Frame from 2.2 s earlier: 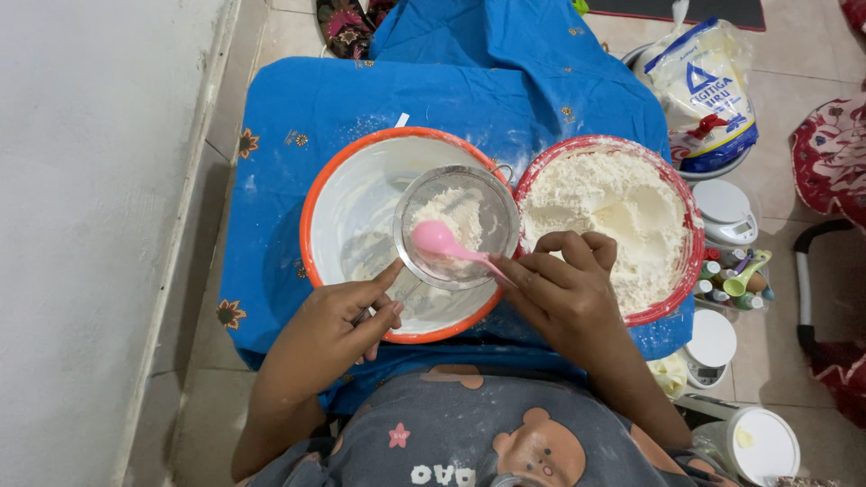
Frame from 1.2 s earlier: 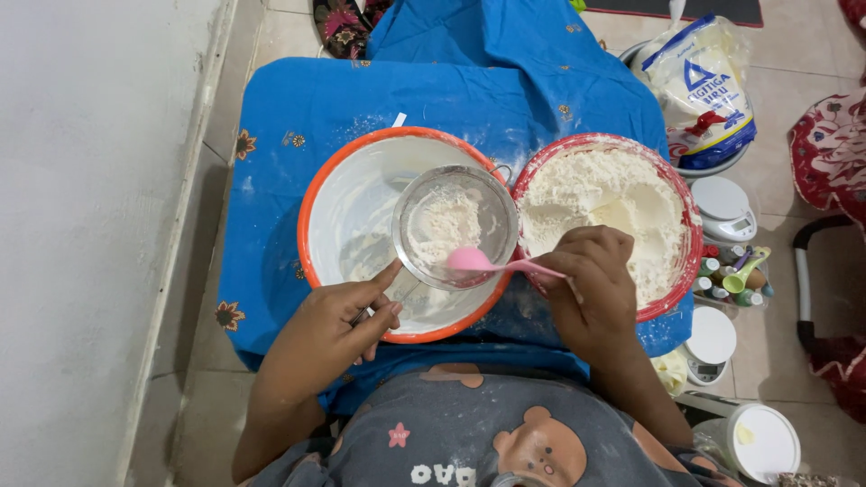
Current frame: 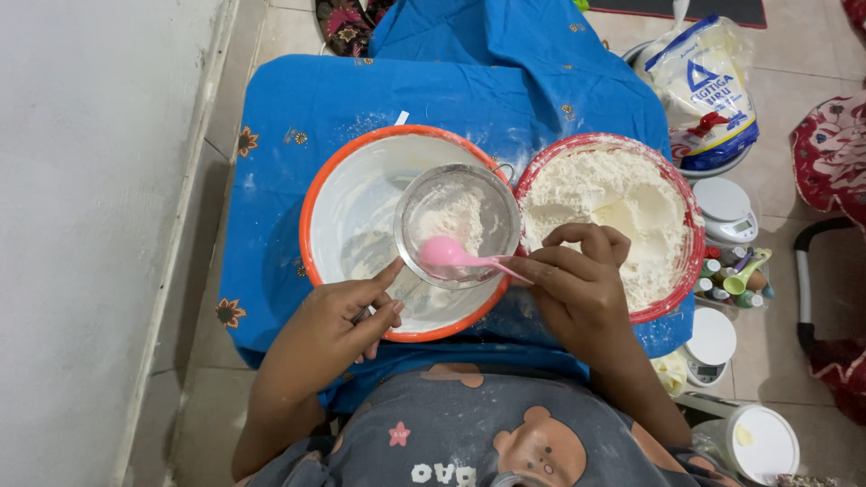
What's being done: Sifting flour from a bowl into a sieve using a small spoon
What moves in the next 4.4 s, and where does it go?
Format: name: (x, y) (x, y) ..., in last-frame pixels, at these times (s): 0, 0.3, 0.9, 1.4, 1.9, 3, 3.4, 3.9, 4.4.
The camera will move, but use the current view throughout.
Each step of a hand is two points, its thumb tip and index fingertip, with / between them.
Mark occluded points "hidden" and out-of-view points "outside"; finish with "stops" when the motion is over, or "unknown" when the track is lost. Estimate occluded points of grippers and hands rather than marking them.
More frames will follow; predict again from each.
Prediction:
small pink plastic spoon: (470, 260) (481, 224) (484, 262) (490, 225) (488, 241) (493, 254) (488, 233) (467, 252) (455, 253)
left hand: (395, 302)/(409, 281) (394, 306)/(407, 275) (392, 298)/(408, 281) (397, 300)/(409, 295) (391, 301)/(403, 269) stops
right hand: (516, 269)/(500, 261) (517, 258)/(506, 235) (529, 270)/(518, 257) (520, 256)/(519, 240) (525, 262)/(519, 247) (526, 267)/(525, 260) (519, 258)/(517, 246) (513, 272)/(503, 260) (499, 277)/(489, 265)

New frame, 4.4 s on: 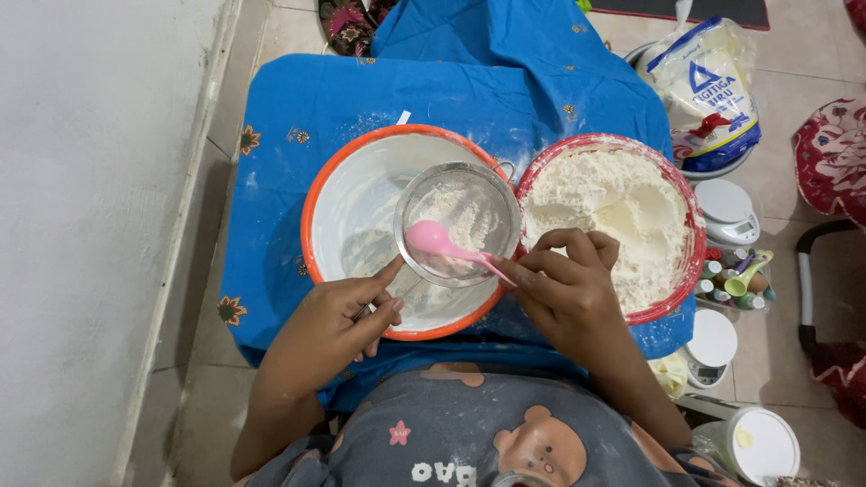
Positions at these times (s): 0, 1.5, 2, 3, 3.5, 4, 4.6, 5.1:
small pink plastic spoon: (457, 252) (485, 225) (467, 271) (487, 266) (513, 221) (490, 266) (481, 247) (478, 233)
left hand: (392, 305)/(403, 264) (388, 306)/(401, 265) (392, 298)/(409, 292) (388, 301)/(402, 274) (392, 302)/(402, 266) (393, 300)/(401, 265) (393, 300)/(404, 279) (391, 304)/(404, 288)
right hand: (501, 276)/(491, 264) (513, 257)/(511, 240) (512, 282)/(506, 272) (531, 267)/(524, 259) (545, 252)/(543, 233) (536, 266)/(528, 261) (524, 261)/(518, 250) (511, 264)/(510, 249)

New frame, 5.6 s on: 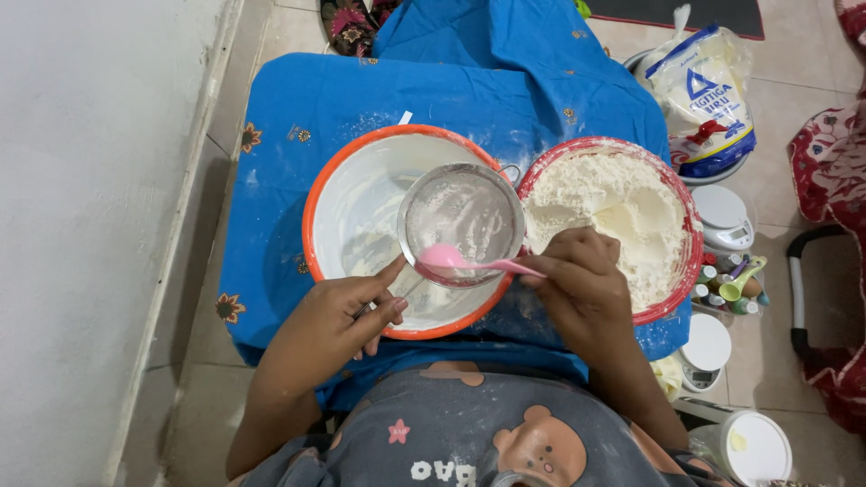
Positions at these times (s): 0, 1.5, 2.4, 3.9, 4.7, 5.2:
small pink plastic spoon: (476, 265) (494, 236) (510, 240) (581, 252) (664, 296) (625, 275)
left hand: (402, 296)/(411, 308) (392, 300)/(406, 277) (398, 299)/(407, 269) (407, 307)/(412, 263) stops
right hand: (523, 272)/(517, 259) (524, 261)/(527, 250) (542, 268)/(541, 252) (605, 296)/(601, 277) (702, 317)/(711, 327) (660, 285)/(668, 293)

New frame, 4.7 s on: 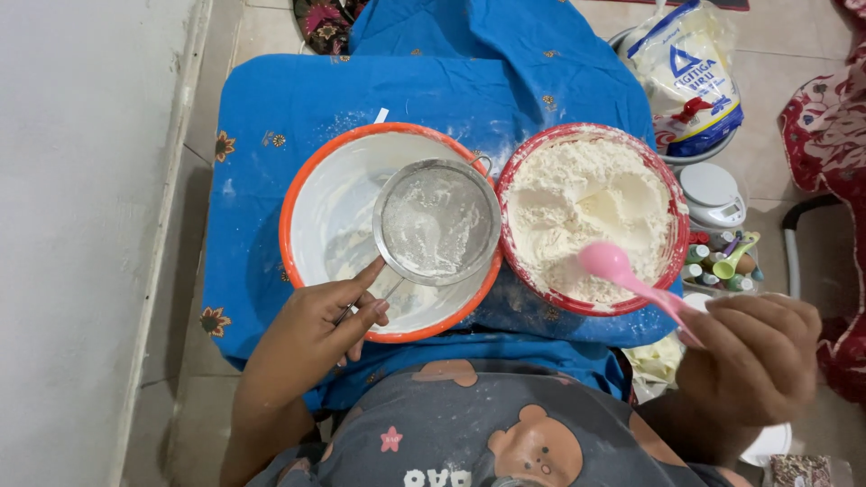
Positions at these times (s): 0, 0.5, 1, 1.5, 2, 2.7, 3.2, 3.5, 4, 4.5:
small pink plastic spoon: (643, 288) (604, 268) (651, 289) (610, 274) (618, 264) (607, 233) (464, 237) (465, 232) (470, 250) (452, 235)
left hand: (382, 311)/(386, 264) (384, 312)/(387, 267) (383, 313)/(386, 268) (384, 312)/(387, 267) (382, 312)/(387, 267) (385, 313)/(391, 295) (376, 308)/(388, 269) stops
right hand: (680, 308)/(689, 318) (639, 277)/(647, 285) (718, 302)/(717, 299) (629, 290)/(635, 279) (646, 269)/(640, 255) (655, 247)/(649, 230) (494, 256)/(489, 236) (499, 259)/(488, 239) (505, 270)/(498, 252) (483, 263)/(484, 247)

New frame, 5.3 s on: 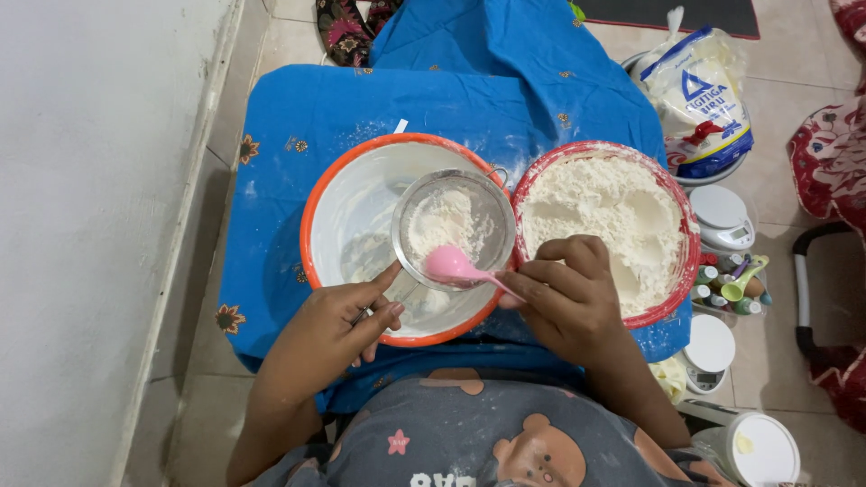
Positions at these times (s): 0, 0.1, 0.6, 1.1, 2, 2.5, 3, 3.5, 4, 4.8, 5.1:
small pink plastic spoon: (472, 273) (465, 263) (488, 222) (482, 266) (471, 238) (480, 273) (469, 232) (467, 265) (468, 252) (483, 281) (469, 255)
right hand: (501, 290)/(496, 275) (501, 281)/(492, 271) (519, 255)/(516, 239) (517, 274)/(509, 261) (507, 262)/(500, 249) (509, 286)/(503, 275) (509, 268)/(496, 248) (508, 276)/(489, 267) (503, 269)/(498, 263) (510, 289)/(511, 277) (497, 272)/(500, 264)

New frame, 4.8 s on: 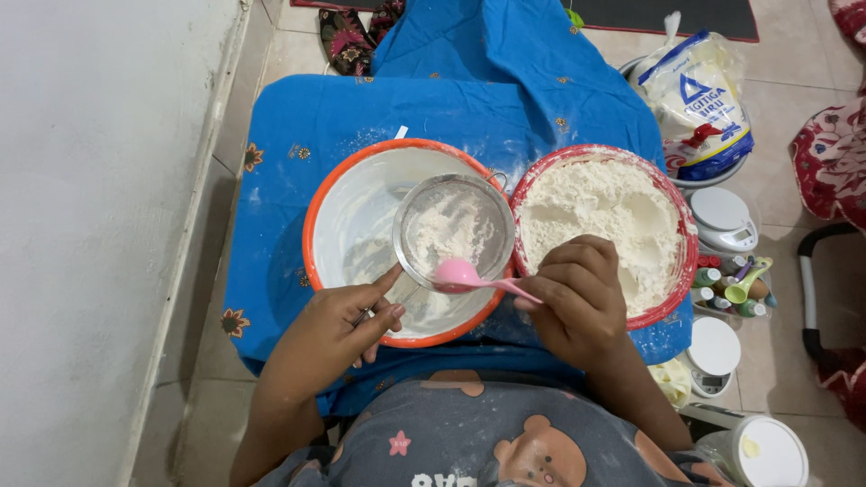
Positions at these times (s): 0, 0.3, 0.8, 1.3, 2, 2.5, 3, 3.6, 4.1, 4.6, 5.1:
small pink plastic spoon: (484, 283) (471, 257) (471, 259) (467, 263) (465, 260) (463, 260) (463, 238) (472, 270) (475, 251) (481, 247) (483, 261)
right hand: (511, 290)/(513, 279) (499, 274)/(501, 266) (505, 278)/(501, 268) (502, 282)/(500, 274) (504, 276)/(492, 266) (498, 280)/(493, 272) (501, 272)/(491, 256) (509, 281)/(499, 274) (504, 269)/(508, 260) (509, 265)/(511, 259) (515, 270)/(514, 259)

